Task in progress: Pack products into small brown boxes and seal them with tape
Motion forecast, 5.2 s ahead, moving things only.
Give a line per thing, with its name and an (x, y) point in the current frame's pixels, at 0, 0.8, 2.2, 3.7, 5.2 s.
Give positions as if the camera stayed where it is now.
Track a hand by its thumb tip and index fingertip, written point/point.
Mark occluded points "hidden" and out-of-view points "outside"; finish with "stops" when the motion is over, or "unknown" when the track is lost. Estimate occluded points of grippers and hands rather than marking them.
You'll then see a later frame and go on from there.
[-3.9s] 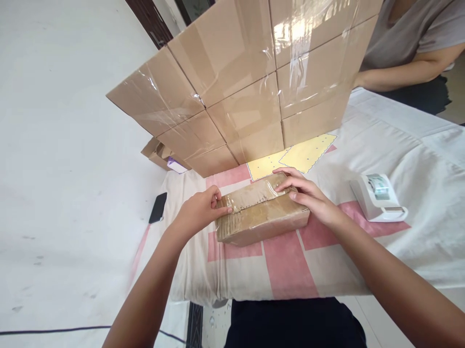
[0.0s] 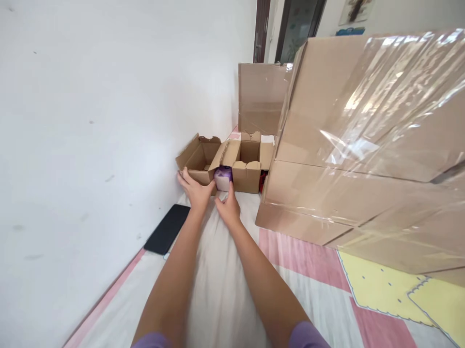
small brown box with notched flaps: (201, 160) (176, 170) hidden hidden hidden
purple tissue pack: (223, 179) (213, 188) hidden hidden hidden
left hand: (213, 179)/(185, 166) (187, 197)/(142, 180) outside outside unknown
right hand: (216, 199)/(228, 181) (207, 211)/(207, 199) unknown

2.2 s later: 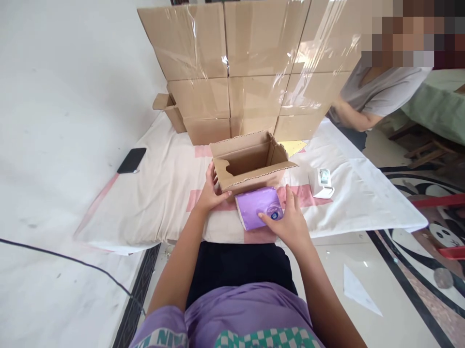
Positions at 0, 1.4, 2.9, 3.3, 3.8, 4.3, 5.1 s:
small brown box with notched flaps: (251, 166) (243, 169) (247, 181) (233, 177) (223, 167) (202, 157) (202, 148)
purple tissue pack: (259, 208) (262, 216) (256, 136) (251, 158) (239, 164) (239, 176) (245, 176)
left hand: (232, 194)/(212, 162) (229, 194)/(208, 162) (244, 180)/(238, 182) (205, 180)/(207, 173) (205, 184)/(204, 176) (203, 186)/(205, 176) (208, 186)/(205, 172)
right hand: (257, 215)/(282, 185) (269, 229)/(264, 207) (255, 166)/(261, 96) (261, 173)/(244, 135) (250, 173)/(231, 153) (245, 182)/(230, 167) unknown

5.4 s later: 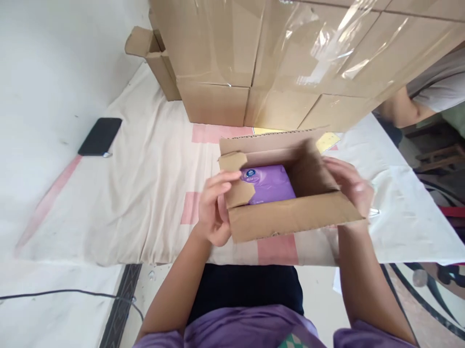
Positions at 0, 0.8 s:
small brown box with notched flaps: (283, 189) (283, 177)
left hand: (238, 224)/(229, 191) (233, 209)/(219, 185)
right hand: (366, 182)/(328, 158) (327, 201)/(332, 170)

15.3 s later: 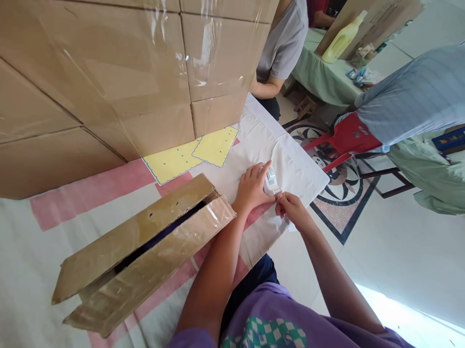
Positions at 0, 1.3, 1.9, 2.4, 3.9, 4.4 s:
small brown box with notched flaps: (145, 253) (145, 253) (167, 246) (172, 234) (294, 122) (255, 123)
left hand: (275, 193)/(271, 162) outside (86, 287)/(93, 297) (106, 264)/(91, 249) (142, 249)/(141, 251) (22, 305)/(18, 291)
right hand: (275, 194)/(277, 204) (233, 246)/(218, 229) (165, 260)/(144, 229) (168, 262)/(147, 236) (296, 134)/(313, 124) (158, 192)/(146, 160)

